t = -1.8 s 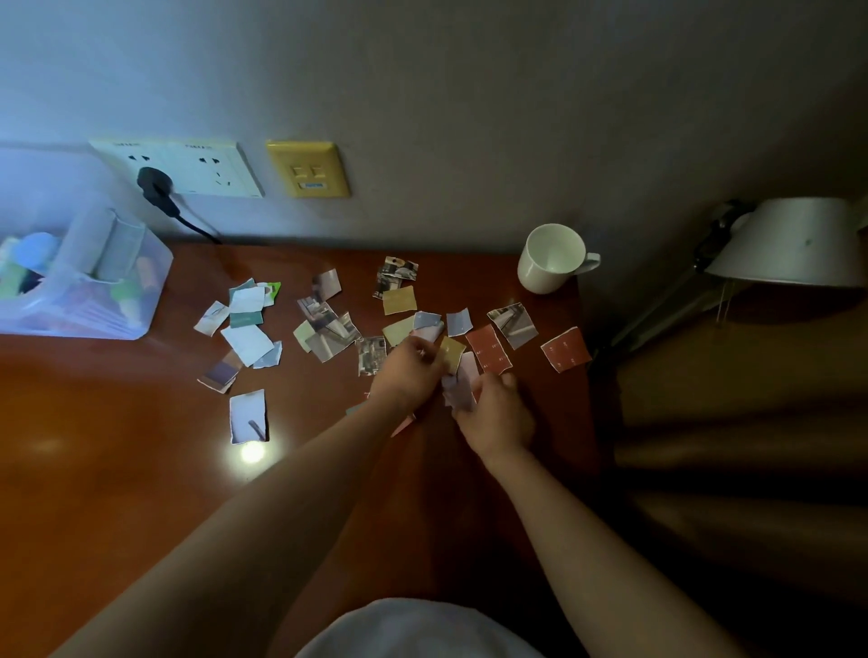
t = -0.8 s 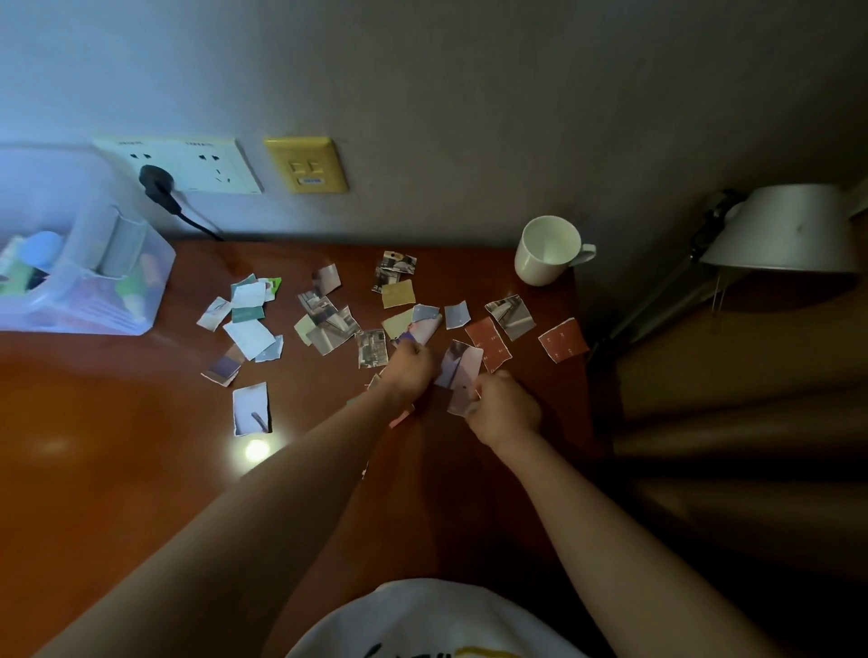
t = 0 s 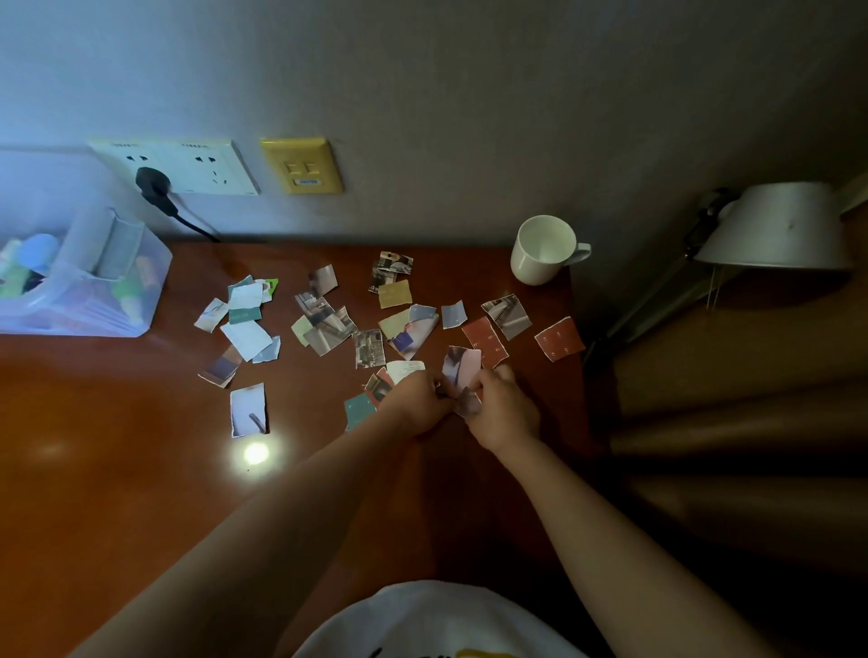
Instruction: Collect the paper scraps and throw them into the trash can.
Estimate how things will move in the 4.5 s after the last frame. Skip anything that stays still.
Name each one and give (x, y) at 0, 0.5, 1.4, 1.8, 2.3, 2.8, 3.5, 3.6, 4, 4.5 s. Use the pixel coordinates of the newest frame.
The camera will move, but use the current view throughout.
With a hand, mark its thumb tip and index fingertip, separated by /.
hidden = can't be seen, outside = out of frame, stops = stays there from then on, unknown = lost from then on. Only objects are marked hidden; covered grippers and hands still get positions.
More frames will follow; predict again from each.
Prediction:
bunch of mixed paper scraps: (441, 388) (459, 369) (491, 337) (464, 315) (481, 343) (479, 343) (456, 315) (455, 315) (476, 328) (527, 332)
bunch of pink and red paper scraps: (462, 376) (479, 398) (522, 352) (563, 330) (554, 340) (550, 339) (511, 314) (509, 314) (538, 314) (557, 338)
left hand: (455, 395)/(456, 399) (470, 382)/(467, 356) (488, 313)/(497, 327) (476, 318)/(465, 314) (490, 358)/(474, 320) (488, 346)/(483, 330) (466, 327)/(445, 304) (467, 327)/(444, 306) (476, 340)/(471, 320) (530, 336)/(534, 337)
right hand: (466, 410)/(471, 383) (478, 407)/(484, 405) (516, 356)/(511, 330) (550, 322)/(547, 327) (533, 348)/(568, 330) (539, 354)/(534, 336) (501, 318)/(531, 306) (500, 314)/(527, 302) (525, 319)/(529, 322) (542, 337)/(572, 339)

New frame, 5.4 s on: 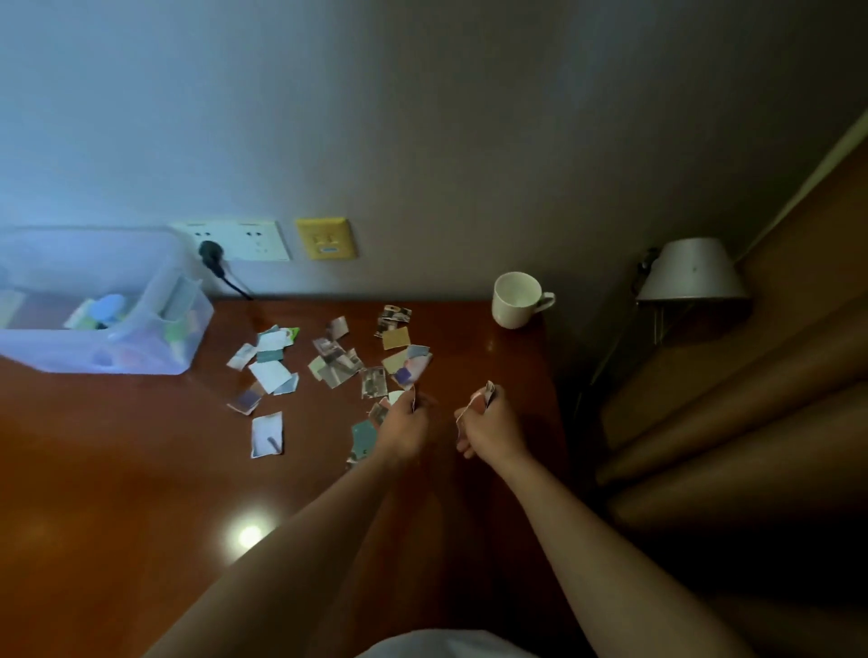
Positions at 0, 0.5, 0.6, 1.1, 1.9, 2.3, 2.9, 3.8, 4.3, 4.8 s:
bunch of mixed paper scraps: (414, 399) (201, 479) (117, 526) outside outside outside outside hidden hidden hidden
bunch of pink and red paper scraps: (477, 403) (280, 454) (203, 488) outside outside outside outside hidden hidden hidden
left hand: (422, 402)/(438, 404) (217, 484)/(228, 477) (141, 532)/(149, 524) outside outside outside outside outside outside outside
right hand: (466, 407)/(470, 395) (267, 481)/(260, 474) (189, 521)/(183, 514) outside outside outside outside outside outside outside

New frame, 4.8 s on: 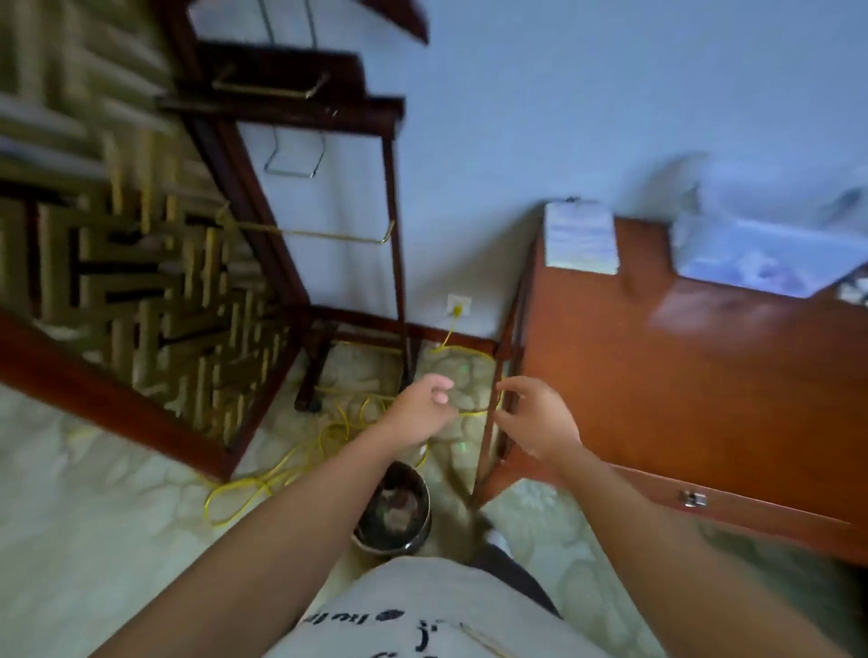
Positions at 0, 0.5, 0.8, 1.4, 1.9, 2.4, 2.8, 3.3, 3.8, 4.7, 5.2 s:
left hand: (453, 411)/(452, 388) (659, 373)/(665, 351) (854, 397)/(861, 374) outside outside outside outside outside outside outside outside
right hand: (498, 413)/(493, 386) (721, 404)/(728, 374) outside outside outside outside outside outside outside outside outside

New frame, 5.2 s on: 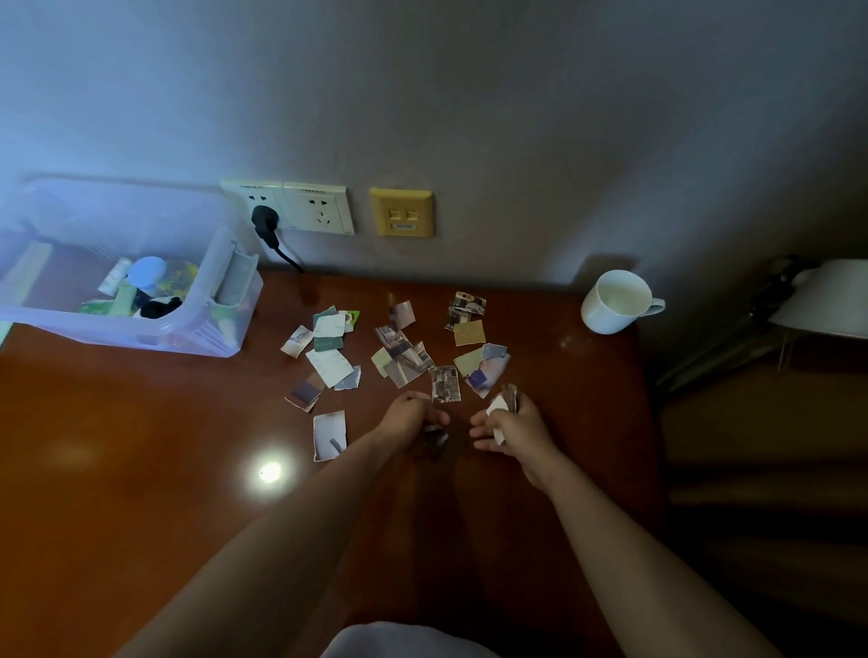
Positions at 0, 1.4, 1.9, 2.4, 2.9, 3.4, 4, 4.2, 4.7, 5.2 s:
bunch of teal and photo paper scraps: (434, 429) (429, 385) (452, 384) (465, 455) (459, 462) (440, 384) (451, 335) (452, 320) (458, 322) (447, 375)
bunch of red, white and tan paper scraps: (503, 410) (503, 378) (516, 362) (505, 359) (497, 369) (496, 378) (520, 359) (514, 320) (479, 300) (482, 370)
left hand: (434, 422)/(436, 410) (432, 369)/(435, 375) (462, 386)/(458, 388) (470, 479)/(473, 448) (458, 475)/(467, 452) (445, 396)/(450, 390) (469, 342)/(451, 327) (481, 324)/(446, 307) (471, 326)/(450, 319) (442, 378)/(439, 392)
right hand: (483, 421)/(483, 401) (484, 366)/(488, 364) (509, 368)/(511, 362) (495, 366)/(514, 358) (493, 377)/(503, 363) (494, 386)/(502, 370) (501, 347)/(504, 341) (492, 308)/(489, 308) (466, 309)/(483, 296) (475, 374)/(466, 371)

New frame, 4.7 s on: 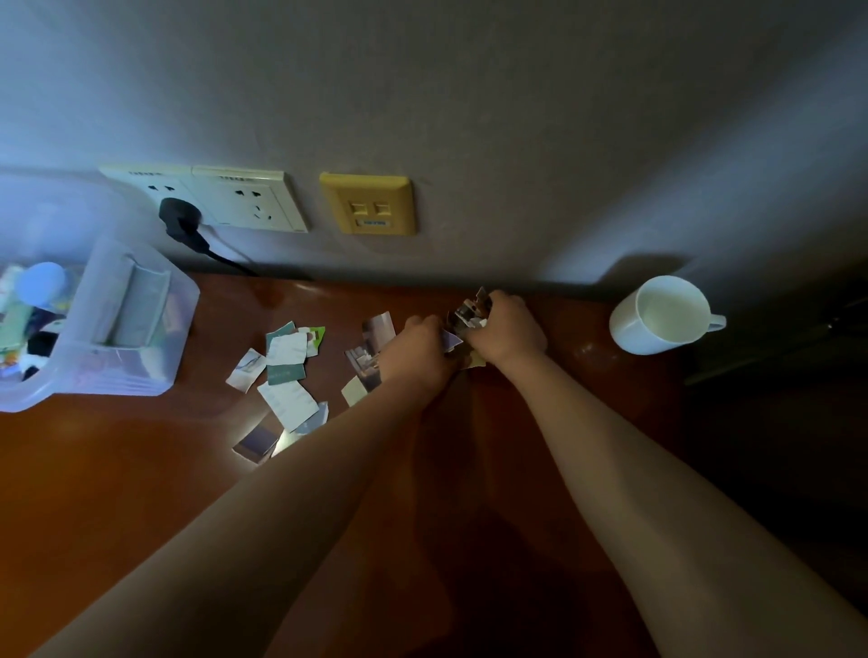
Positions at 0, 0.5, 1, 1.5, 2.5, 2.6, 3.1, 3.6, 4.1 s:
bunch of teal and photo paper scraps: (452, 341) (437, 429) (287, 606) outside outside outside outside outside hidden
bunch of red, white and tan paper scraps: (479, 311) (481, 425) (356, 589) outside outside outside outside outside hidden
left hand: (468, 349)/(441, 341) (430, 433)/(426, 453) (284, 614)/(295, 636) outside outside outside outside outside outside
right hand: (461, 325)/(483, 305) (472, 430)/(461, 428) (351, 609)/(330, 599) outside outside outside outside outside outside

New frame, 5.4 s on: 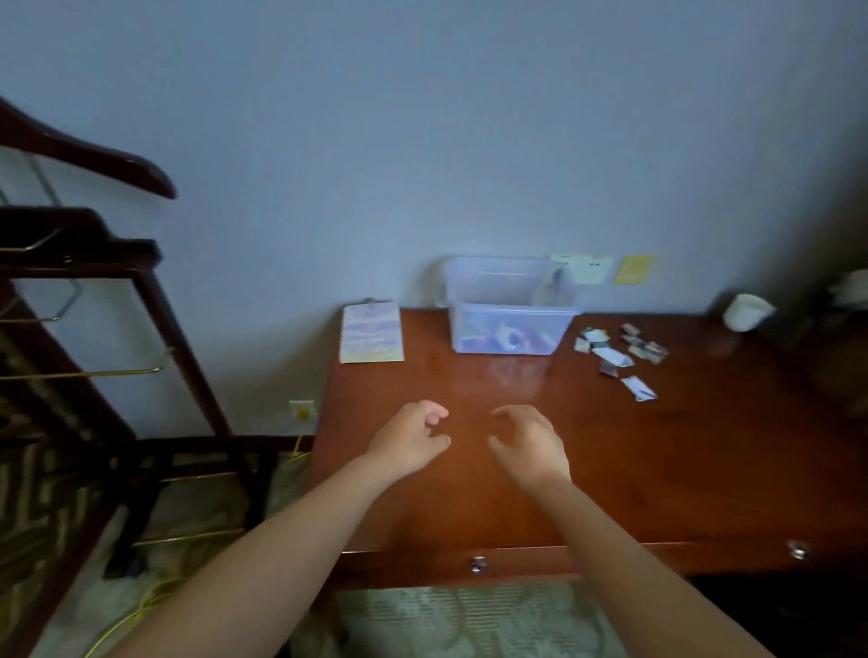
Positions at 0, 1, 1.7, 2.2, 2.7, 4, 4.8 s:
white paper scrap with dark mark: (639, 388) (639, 388) (639, 388) (634, 382) (642, 362) (635, 355) (638, 349)
bunch of gray photo scraps: (647, 350) (647, 350) (647, 350) (647, 350) (647, 350) (634, 345) (664, 347)
left hand: (450, 436)/(448, 414) (653, 390)/(650, 377) (651, 376)/(639, 369) (648, 383)/(612, 374) (647, 368)/(649, 365) (645, 355)/(624, 346) (641, 348)/(633, 344)
right hand: (491, 437)/(491, 413) (703, 407)/(711, 391) (679, 373)/(674, 359) (679, 383)/(665, 373) (669, 360)/(658, 351) (634, 342)/(639, 341) (654, 335)/(647, 330)

